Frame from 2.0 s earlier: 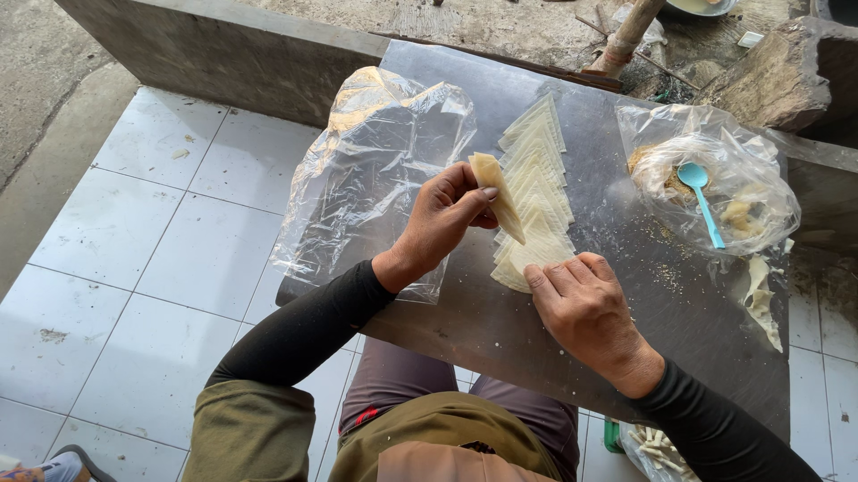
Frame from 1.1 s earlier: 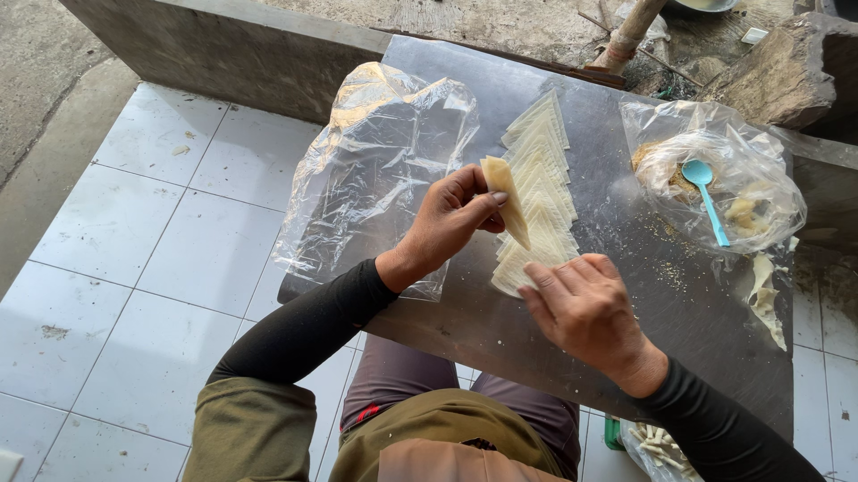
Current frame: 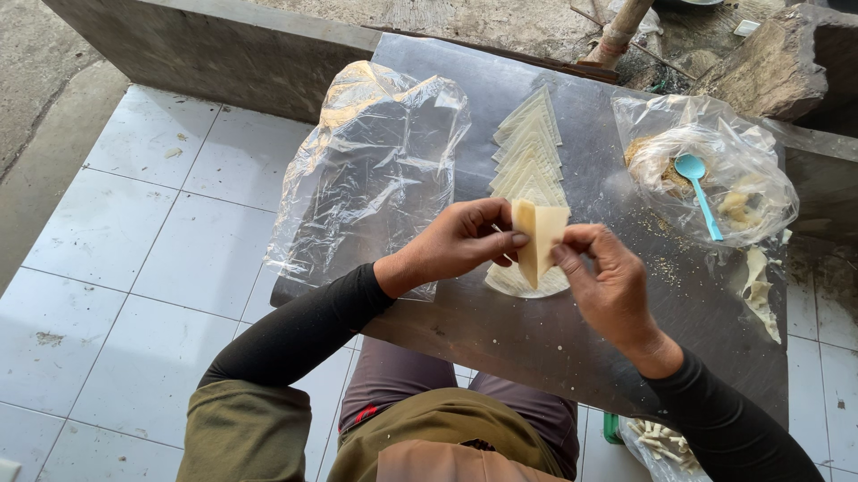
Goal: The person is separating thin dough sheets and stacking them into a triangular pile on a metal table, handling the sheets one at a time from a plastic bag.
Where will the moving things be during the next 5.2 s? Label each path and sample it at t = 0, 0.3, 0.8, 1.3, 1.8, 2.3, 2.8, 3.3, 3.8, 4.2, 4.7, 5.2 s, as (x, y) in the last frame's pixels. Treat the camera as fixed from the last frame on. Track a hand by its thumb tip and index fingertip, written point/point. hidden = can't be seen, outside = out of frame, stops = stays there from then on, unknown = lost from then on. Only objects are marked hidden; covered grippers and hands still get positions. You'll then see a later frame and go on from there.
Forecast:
small bunch of folded dough sheets: (524, 238) (492, 183) (492, 183) (497, 186) (501, 190) (502, 191) (502, 192) (507, 196) (530, 225) (526, 225) (522, 231) (514, 231)
thin triangular dough sheet: (550, 236) (550, 227) (526, 262) (524, 267) (516, 269) (519, 269) (517, 271) (518, 287) stops
left hand: (520, 237)/(524, 235) (489, 182)/(492, 188) (490, 185)/(491, 190) (494, 188)/(492, 194) (496, 193)/(501, 194) (497, 195)/(501, 196) (498, 195)/(501, 195) (500, 200)/(507, 198) (517, 223)/(529, 232) (525, 238)/(523, 238) (526, 243)/(526, 237) (522, 233)/(527, 232)
right hand: (555, 250)/(559, 240) (570, 253)/(566, 239) (529, 301)/(524, 285) (521, 306)/(517, 289) (512, 308)/(516, 284) (523, 310)/(512, 293) (517, 316)/(511, 301) (525, 296)/(526, 281) (525, 261)/(541, 226) (532, 262)/(543, 237) (545, 252)/(545, 240) (561, 241)/(555, 232)

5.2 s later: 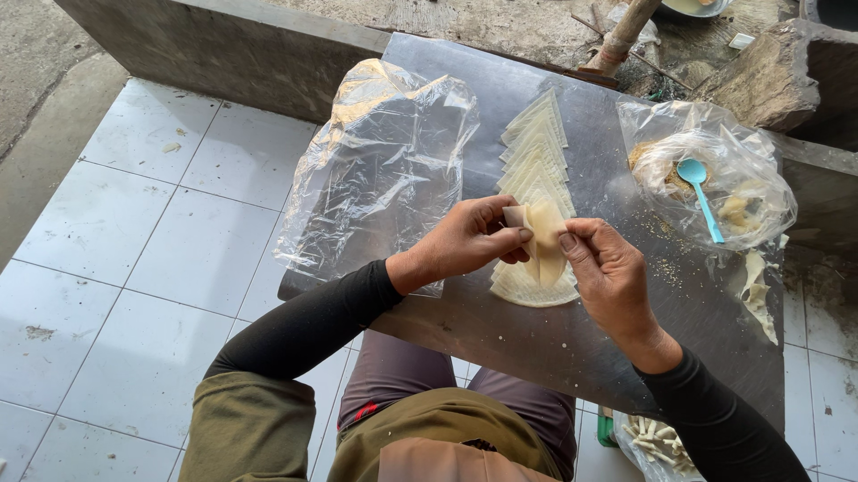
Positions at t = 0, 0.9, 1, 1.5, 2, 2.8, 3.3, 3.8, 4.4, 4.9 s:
small bunch of folded dough sheets: (519, 230) (505, 204) (501, 196) (496, 190) (501, 194) (533, 237) (525, 231) (501, 190) (502, 190) (515, 215)
thin triangular dough sheet: (547, 238) (583, 206) (586, 211) (530, 275) (526, 281) (528, 297) (528, 297) hidden hidden hidden
thin triangular dough sheet: hidden hidden hidden hidden hidden hidden (561, 238) (537, 278) (525, 290) (525, 306)
left hand: (527, 232)/(531, 232) (508, 201)/(513, 194) (497, 188)/(503, 185) (498, 188)/(501, 185) (501, 193)/(506, 188) (526, 240)/(535, 235) (526, 235)/(531, 233) (506, 197)/(510, 198) (506, 200)/(511, 202) (519, 223)/(519, 226)
right hand: (564, 241)/(558, 232) (603, 212)/(607, 206) (592, 224)/(596, 218) (542, 308)/(530, 286) (524, 317)/(524, 294) (545, 271)/(546, 245) (576, 249)/(580, 238) (547, 314)/(541, 294) (531, 329)/(525, 308) (537, 277)/(553, 242)

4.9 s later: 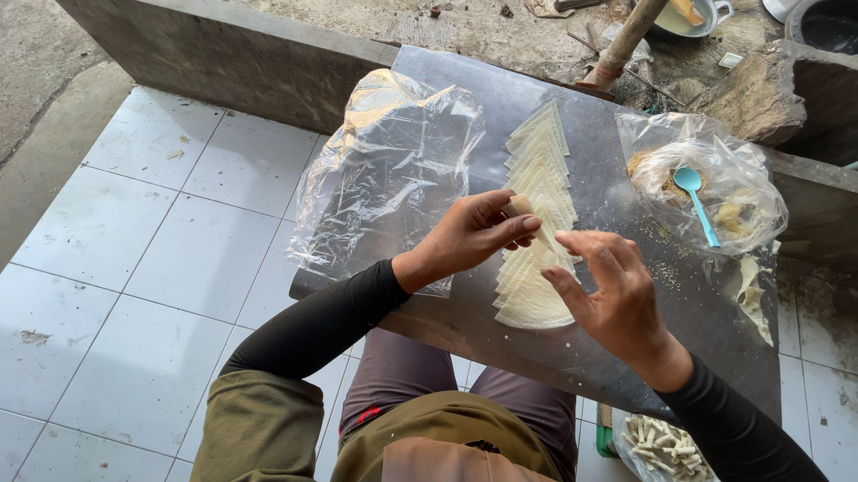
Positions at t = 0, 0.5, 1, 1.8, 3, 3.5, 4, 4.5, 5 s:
small bunch of folded dough sheets: (524, 216) (527, 230) (503, 192) (504, 194) (551, 240) (547, 292) (535, 302) stops
thin triangular dough sheet: hidden (545, 226) (536, 286) (532, 303) (540, 312) (540, 312) hidden hidden hidden
left hand: (528, 223)/(528, 226) (538, 247)/(535, 247) (515, 199)/(518, 204) (515, 201)/(516, 206) (538, 240)/(541, 245) (515, 367)/(520, 333) (520, 361)/(520, 325) (520, 361)/(521, 328) (521, 361)/(510, 332)
right hand: (546, 274)/(563, 240) (558, 255)/(557, 242) (559, 298)/(557, 282) (547, 341)/(534, 323) (562, 251)/(563, 232) (566, 289)/(566, 274) (550, 329)/(545, 309) (544, 331)/(536, 313) (540, 340)/(535, 319)

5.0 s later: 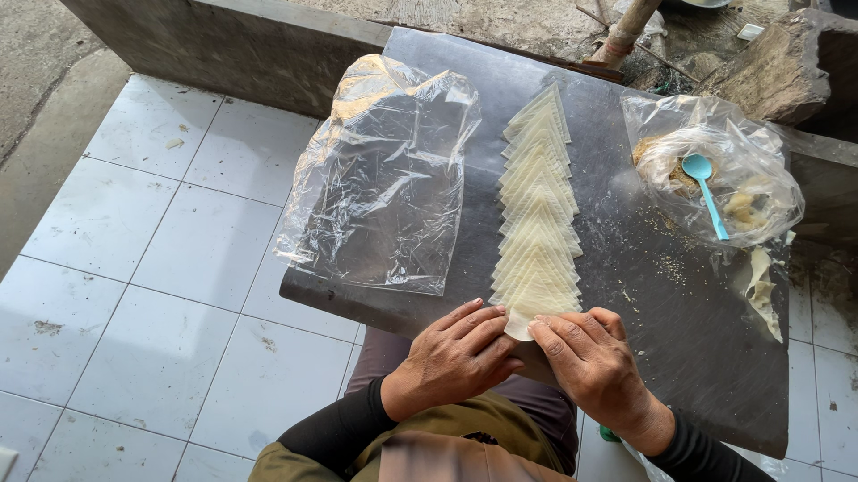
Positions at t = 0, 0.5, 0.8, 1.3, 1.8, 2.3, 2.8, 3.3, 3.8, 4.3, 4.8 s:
clear plastic bag of brown filling: (712, 169) (712, 169) (712, 169) (712, 169) (700, 165) stops
left hand: (521, 367)/(509, 338) (525, 370)/(520, 325) (534, 363)/(524, 318) stops
right hand: (540, 345)/(535, 325) (525, 353)/(532, 324) (581, 331)/(578, 309) (801, 244)/(783, 232) (756, 231)/(751, 220) (767, 241)/(752, 240) (773, 250)/(744, 241) (797, 252)/(771, 239) (795, 253)/(776, 233) (790, 254)/(771, 233) (781, 254)/(762, 225)

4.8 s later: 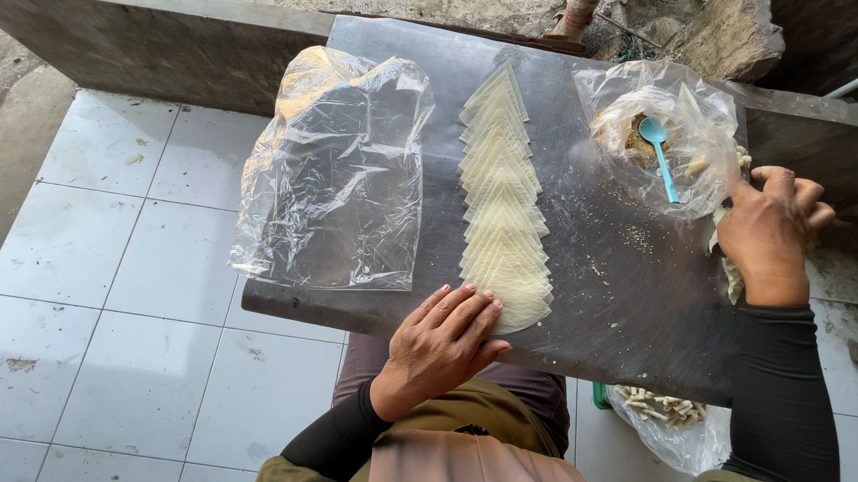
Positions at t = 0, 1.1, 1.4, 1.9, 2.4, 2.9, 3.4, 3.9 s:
right hand: (749, 215)/(729, 188) (739, 208)/(730, 203) (730, 208)/(720, 208) (739, 210)/(728, 193) (742, 212)/(723, 207) (770, 208)/(744, 192) (745, 215)/(728, 202) (751, 217)/(734, 215)

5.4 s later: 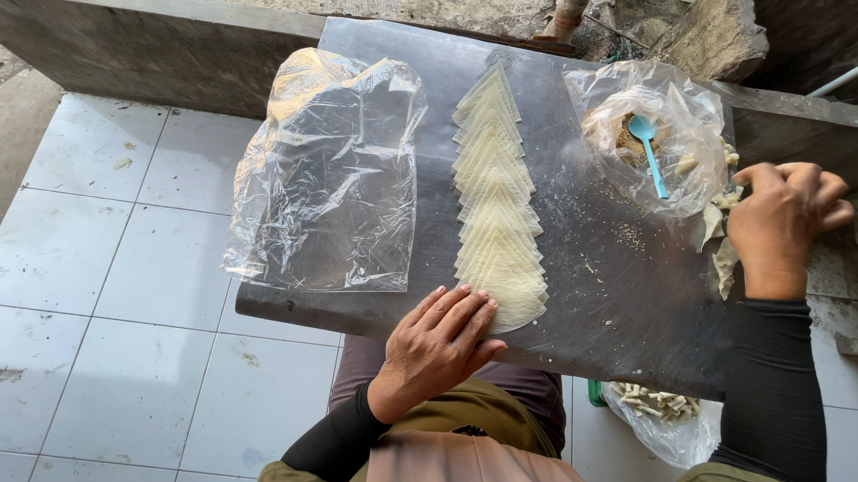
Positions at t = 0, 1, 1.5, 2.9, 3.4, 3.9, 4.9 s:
small lump of dough paste: hidden hidden (737, 178) (497, 265) (493, 269) (487, 240) (489, 232)
right hand: (762, 200)/(738, 193) (756, 190)/(728, 172) (770, 189)/(741, 191) (540, 259)/(505, 243) (539, 269)/(493, 271) (536, 240)/(487, 239) (532, 241)/(490, 232)

